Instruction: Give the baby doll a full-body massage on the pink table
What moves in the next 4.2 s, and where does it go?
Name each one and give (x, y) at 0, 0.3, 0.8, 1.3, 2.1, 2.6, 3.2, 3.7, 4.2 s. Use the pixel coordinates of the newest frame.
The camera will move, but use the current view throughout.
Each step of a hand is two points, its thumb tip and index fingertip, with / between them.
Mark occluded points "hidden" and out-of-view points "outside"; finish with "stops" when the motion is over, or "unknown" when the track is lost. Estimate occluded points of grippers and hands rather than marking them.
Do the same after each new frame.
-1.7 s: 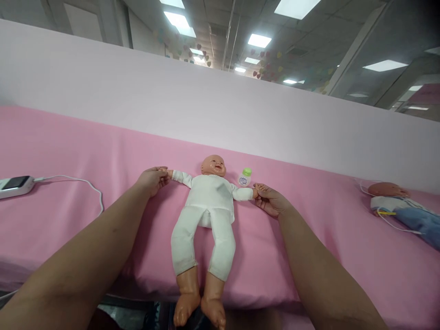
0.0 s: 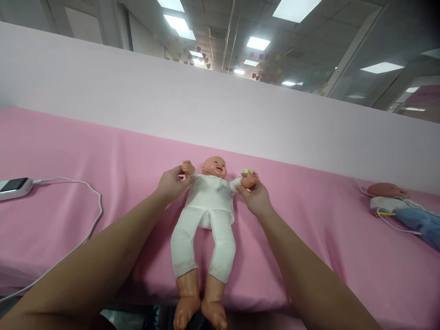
left hand: (194, 179)/(192, 174) (197, 199)/(210, 187) (193, 179)/(191, 175) unknown
right hand: (237, 186)/(242, 175) (230, 206)/(216, 191) (240, 188)/(242, 176) (251, 185)/(253, 181) (232, 203)/(217, 195) (246, 186)/(248, 180) (242, 185)/(247, 174) (228, 203)/(214, 193) (248, 183)/(248, 180)

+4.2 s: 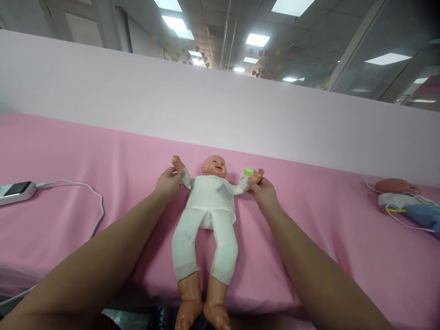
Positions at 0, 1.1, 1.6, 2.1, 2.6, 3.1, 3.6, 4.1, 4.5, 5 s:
left hand: (186, 173)/(183, 173) (199, 192)/(210, 182) (184, 174)/(178, 178) (182, 174)/(178, 179) (199, 190)/(208, 182) (182, 175)/(179, 176) (182, 175)/(177, 175) (200, 188)/(204, 181) (188, 179)/(186, 177) (177, 173)/(174, 176)
right hand: (250, 182)/(250, 179) (232, 200)/(221, 191) (250, 184)/(255, 182) (248, 185)/(253, 181) (230, 200)/(219, 193) (248, 184)/(254, 178) (252, 183)/(260, 176) (231, 199)/(221, 190) (240, 187)/(239, 176) unknown

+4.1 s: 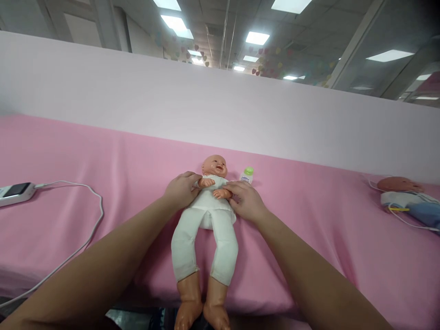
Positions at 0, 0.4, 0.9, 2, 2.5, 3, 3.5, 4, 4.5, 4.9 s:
left hand: (199, 188)/(203, 181) (188, 179)/(186, 177) (176, 173)/(174, 176) (199, 187)/(199, 182) (171, 175)/(173, 174) (186, 171)/(184, 171) (199, 191)/(202, 190) (176, 172)/(174, 173) (177, 173)/(175, 172) (199, 185)/(201, 179)
right hand: (231, 198)/(221, 189) (240, 187)/(239, 175) unknown

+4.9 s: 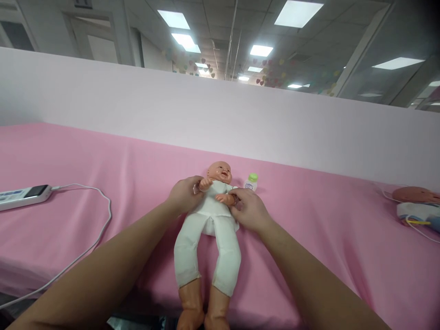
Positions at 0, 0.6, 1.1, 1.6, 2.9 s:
left hand: (203, 191)/(205, 185) (193, 182)/(191, 181) (172, 181)/(163, 175) (182, 208)/(186, 193) (148, 301)/(149, 265)
right hand: (233, 205)/(229, 197) (240, 194)/(244, 188) (253, 190)/(258, 187) stops

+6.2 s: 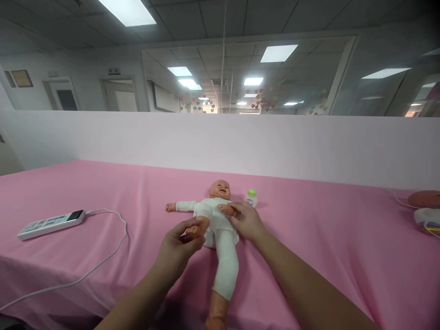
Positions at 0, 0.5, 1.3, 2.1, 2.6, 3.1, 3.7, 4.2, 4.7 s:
left hand: (206, 238)/(202, 223) (185, 304)/(182, 285) (201, 261)/(201, 244) (198, 275)/(197, 254) (182, 320)/(178, 297) (184, 305)/(179, 285) (214, 239)/(209, 226) (182, 303)/(178, 286) (184, 315)/(180, 298)
right hand: (230, 216)/(226, 207) (259, 205)/(268, 204) (236, 208)/(237, 198) (245, 202)/(247, 196) (261, 214)/(266, 211) (250, 199)/(256, 190) (230, 221)/(226, 224) (260, 202)/(268, 196) (262, 206)/(271, 201)

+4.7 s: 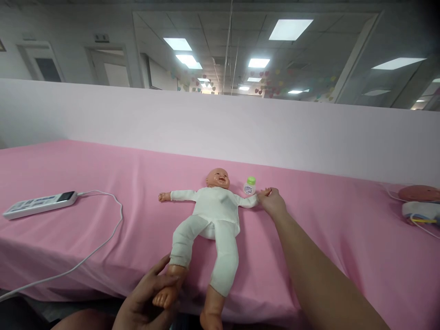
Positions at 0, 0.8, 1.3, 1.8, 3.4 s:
left hand: (181, 296)/(176, 280) (205, 233)/(201, 217) (180, 301)/(176, 278) (181, 280)/(181, 259) unknown
right hand: (259, 194)/(269, 189) (227, 201)/(226, 191) (259, 195)/(270, 191) (257, 187)/(268, 181) (258, 196)/(266, 193)

